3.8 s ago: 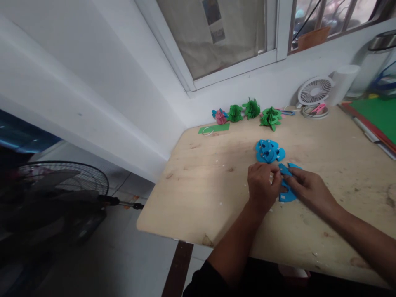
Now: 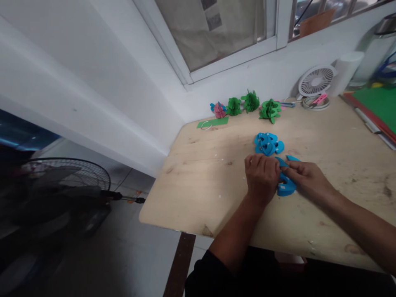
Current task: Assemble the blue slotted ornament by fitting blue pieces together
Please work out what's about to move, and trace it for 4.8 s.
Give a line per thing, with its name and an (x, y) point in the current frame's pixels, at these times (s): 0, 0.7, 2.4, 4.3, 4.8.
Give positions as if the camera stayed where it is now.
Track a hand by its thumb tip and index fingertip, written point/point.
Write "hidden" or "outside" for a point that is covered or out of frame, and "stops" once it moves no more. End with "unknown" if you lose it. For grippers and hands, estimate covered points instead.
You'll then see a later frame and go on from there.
flat blue slotted paper piece: (286, 177) (289, 174) (292, 168) stops
left hand: (277, 162)/(278, 168) (268, 160)/(272, 161) (273, 164)/(271, 175) (272, 166)/(274, 172) (275, 168)/(280, 160)
right hand: (275, 167)/(283, 180) (280, 163)/(283, 168) (286, 158)/(285, 164) (286, 158)/(283, 164) unknown

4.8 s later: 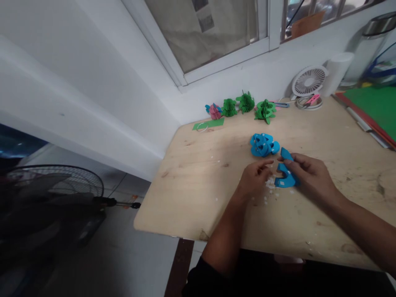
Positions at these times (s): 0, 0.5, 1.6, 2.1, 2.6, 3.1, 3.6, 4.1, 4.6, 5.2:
flat blue slotted paper piece: (286, 169) (284, 170) (276, 161) stops
left hand: (271, 169)/(276, 161) (279, 165)/(278, 168) (269, 161)/(269, 160) (276, 166)/(278, 167) (272, 166)/(277, 166) (275, 166)/(276, 167) (274, 166)/(276, 167) (270, 166)/(273, 169) (272, 167)/(273, 167) (274, 165)/(277, 166)

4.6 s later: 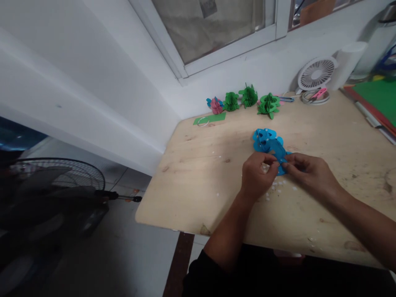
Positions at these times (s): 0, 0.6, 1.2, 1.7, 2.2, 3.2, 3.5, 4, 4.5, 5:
flat blue slotted paper piece: (281, 157) (281, 156) (281, 156) (281, 155) (278, 158) (279, 157) (278, 158) (281, 157) (289, 151) (289, 150)
left hand: (276, 163)/(277, 164) (278, 161)/(281, 162) (277, 163)/(281, 164) (277, 162)/(280, 164) (275, 165)/(276, 166) (276, 163)/(276, 168) (273, 165)/(275, 167) (270, 164)/(273, 164) (268, 161)/(270, 167) (274, 164)/(272, 168)
right hand: (282, 164)/(281, 167) (282, 164)/(281, 168) (280, 165)/(282, 169) (283, 165)/(280, 167) (280, 168)/(281, 172) (283, 167)/(280, 168) (282, 168)/(281, 171) (280, 163)/(284, 169) (284, 155)/(289, 156) (285, 155)/(288, 155)

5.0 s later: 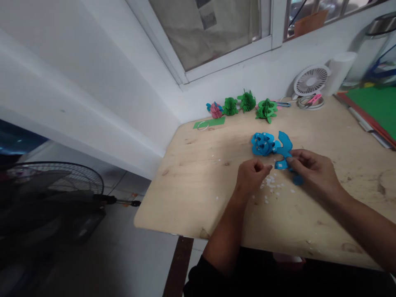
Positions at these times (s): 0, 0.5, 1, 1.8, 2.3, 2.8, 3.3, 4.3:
left hand: (272, 167)/(270, 171) (278, 163)/(278, 171) (281, 164)/(277, 167) (277, 164)/(279, 165) (278, 165)/(278, 168) stops
right hand: (282, 159)/(285, 158) (281, 159)/(284, 160) (277, 164)/(283, 168) (276, 162)/(289, 174) (277, 163)/(294, 175) (278, 162)/(293, 175) (277, 161)/(292, 174) (278, 161)/(290, 173)

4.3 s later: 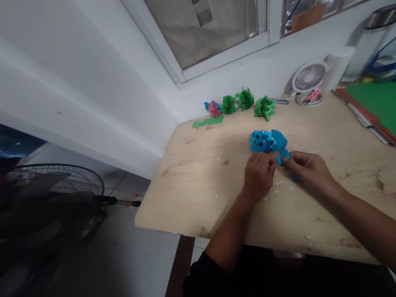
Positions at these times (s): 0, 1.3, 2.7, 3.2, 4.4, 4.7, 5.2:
left hand: (275, 162)/(275, 165) (271, 170)/(267, 165) (269, 165)/(271, 170) (271, 160)/(277, 166) (264, 167)/(269, 168) (261, 170)/(264, 171) (263, 162)/(265, 163)

